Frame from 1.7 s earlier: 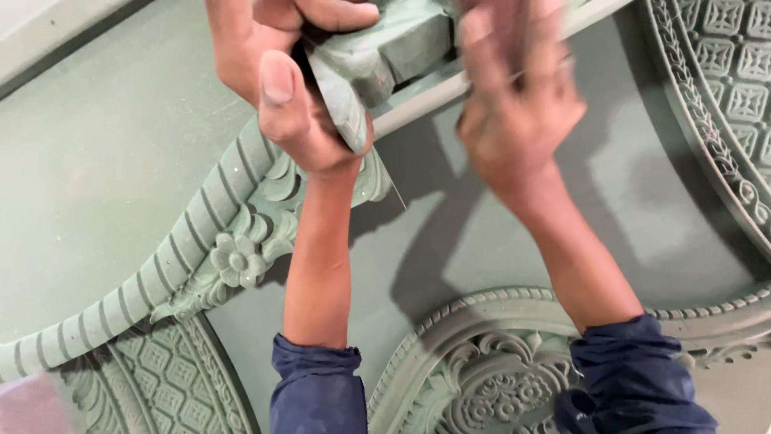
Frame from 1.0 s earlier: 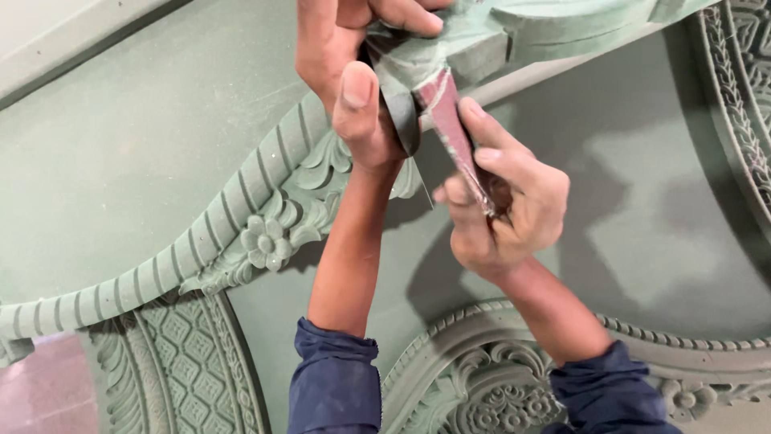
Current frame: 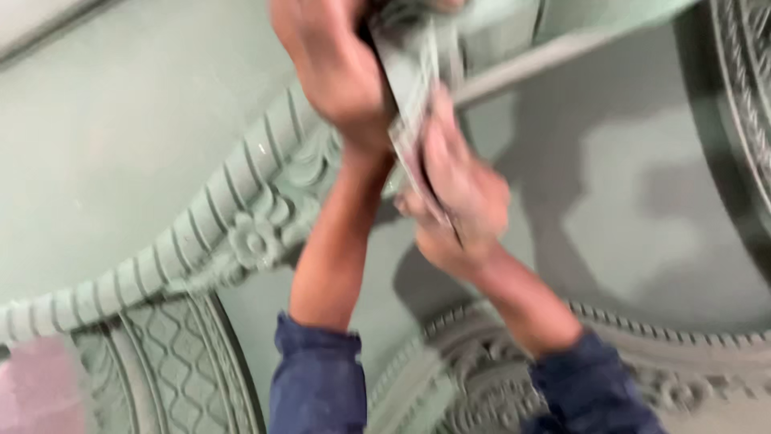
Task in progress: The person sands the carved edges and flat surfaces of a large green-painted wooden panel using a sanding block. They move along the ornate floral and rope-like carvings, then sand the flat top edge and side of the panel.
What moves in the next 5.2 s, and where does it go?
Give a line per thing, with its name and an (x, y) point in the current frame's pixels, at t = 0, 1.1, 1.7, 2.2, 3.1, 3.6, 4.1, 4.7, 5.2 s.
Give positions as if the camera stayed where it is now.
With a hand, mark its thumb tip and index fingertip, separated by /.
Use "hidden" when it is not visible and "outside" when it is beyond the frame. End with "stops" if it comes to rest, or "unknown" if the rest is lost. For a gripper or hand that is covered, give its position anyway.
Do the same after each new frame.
folded reddish-brown sandpaper: (417, 157) (521, 80) (463, 178) (468, 146) (474, 41) (468, 98) (459, 187) (471, 53) (533, 52)
right hand: (438, 170)/(444, 129) (511, 144)/(536, 72) (457, 163)/(455, 121) (494, 159)/(508, 105) (486, 105)/(462, 48) (460, 140)/(460, 80) (455, 180)/(466, 133) (483, 159)/(489, 57) (519, 114)/(570, 53)

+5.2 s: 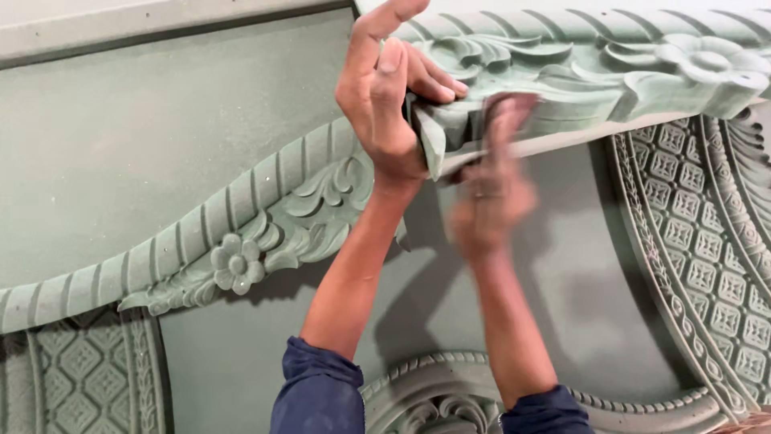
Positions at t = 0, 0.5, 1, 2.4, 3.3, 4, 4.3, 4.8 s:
folded reddish-brown sandpaper: (504, 127) (507, 118) (529, 134) hidden hidden hidden hidden outside
green hinged lid with carved floral trim: (596, 60) (588, 55) (606, 67) (586, 11) (586, 11) (578, 19) (563, 9) (568, 50)
left hand: (390, 53)/(416, 11) (384, 41)/(412, 7) (371, 52)/(410, 6) (362, 17)/outside (420, 107)/(427, 55) (368, 52)/outside (447, 409)/(466, 392) outside
right hand: (490, 167)/(527, 131) (479, 146)/(482, 112) (539, 162)/(556, 122) (549, 88)/(554, 49) (557, 71)/(565, 77) (543, 61)/(571, 89) (492, 95)/(528, 60) (486, 207)/(455, 150)

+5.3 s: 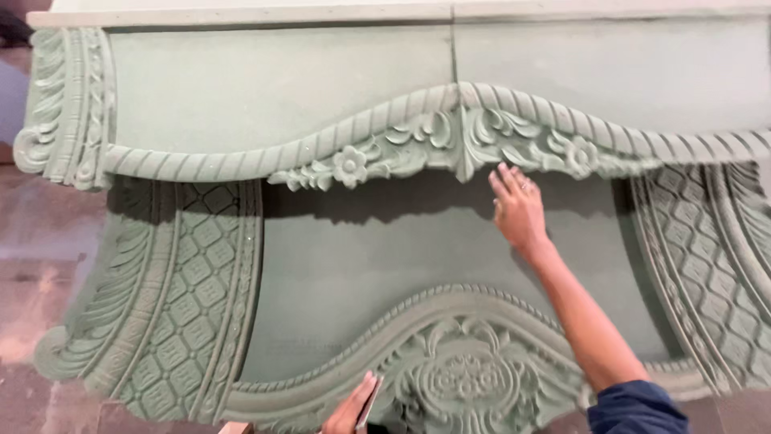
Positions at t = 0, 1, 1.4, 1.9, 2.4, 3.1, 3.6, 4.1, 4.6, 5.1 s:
folded reddish-brown sandpaper: (369, 403) outside outside outside outside outside outside outside outside outside
left hand: (356, 401)/(368, 375) outside/(453, 423) outside outside outside outside outside outside outside outside
right hand: (499, 198)/(493, 173) outside outside outside outside outside outside outside outside outside

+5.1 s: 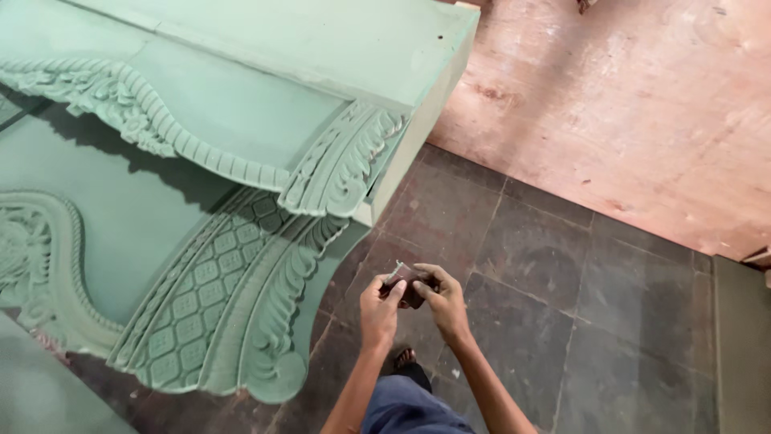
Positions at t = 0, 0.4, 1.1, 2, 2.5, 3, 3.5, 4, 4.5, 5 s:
folded reddish-brown sandpaper: (406, 285) (419, 200) (424, 101) (349, 84) (375, 92) (397, 95) (383, 92) (375, 98) (362, 102) (319, 87)
left hand: (402, 284)/(402, 280) (415, 197)/(421, 192) (405, 109)/(399, 110) (364, 99)/(353, 101) (365, 95)/(351, 96) (401, 95)/(399, 101) (379, 90)/(375, 92) (375, 96)/(375, 100) (363, 99)/(368, 106) (320, 86)/(317, 89)
right hand: (416, 285)/(416, 269) (423, 213)/(421, 187) (426, 101)/(422, 92) (357, 84)/(350, 84) (373, 90)/(363, 86) (400, 84)/(392, 95) (381, 60)/(374, 65) (335, 61)/(334, 65) (336, 62)/(336, 66) (333, 54)/(330, 57)

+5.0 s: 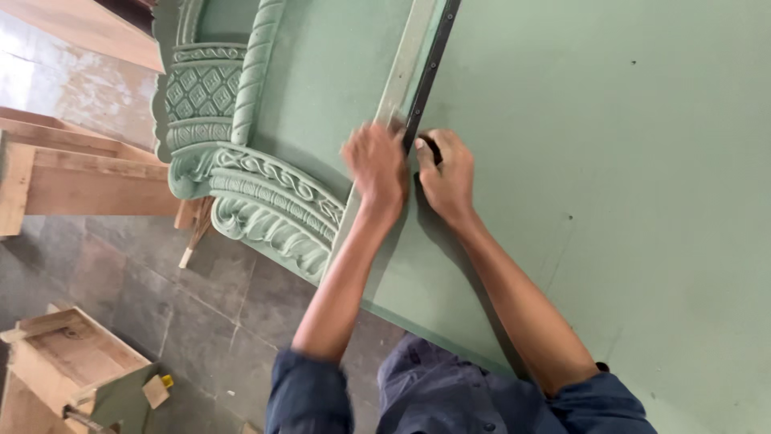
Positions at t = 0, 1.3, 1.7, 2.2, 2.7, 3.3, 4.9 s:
folded reddish-brown sandpaper: (388, 133) (359, 219) (377, 217) (366, 153) (410, 57) outside outside
left hand: (390, 134)/(381, 131) (361, 225)/(358, 212) (359, 230)/(362, 199) (377, 162)/(366, 155) (419, 59)/(400, 56) outside outside
right hand: (416, 143)/(416, 138) (427, 132)/(422, 137) (380, 199)/(373, 206) (422, 138)/(410, 146) (486, 92)/(470, 104) (520, 80)/(530, 66) outside

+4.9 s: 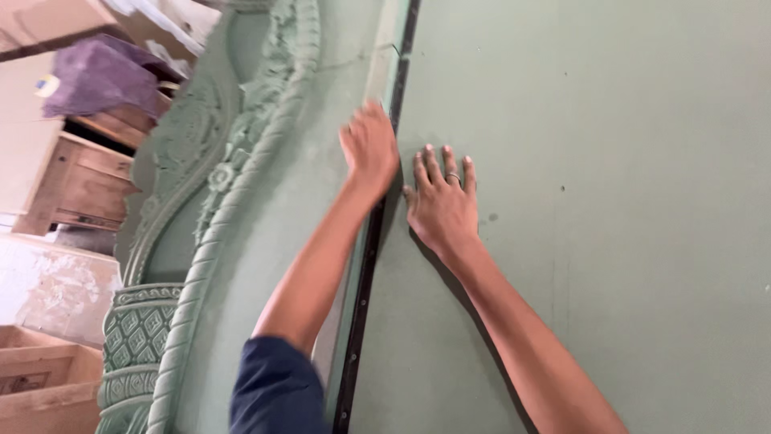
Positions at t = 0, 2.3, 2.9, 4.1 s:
folded reddish-brown sandpaper: (375, 115) hidden (371, 191) outside
left hand: (377, 130)/(366, 107) (394, 114)/(381, 107) (375, 190)/(351, 162) outside
right hand: (408, 183)/(418, 148) (414, 189)/(412, 164) (416, 262)/(412, 238) outside

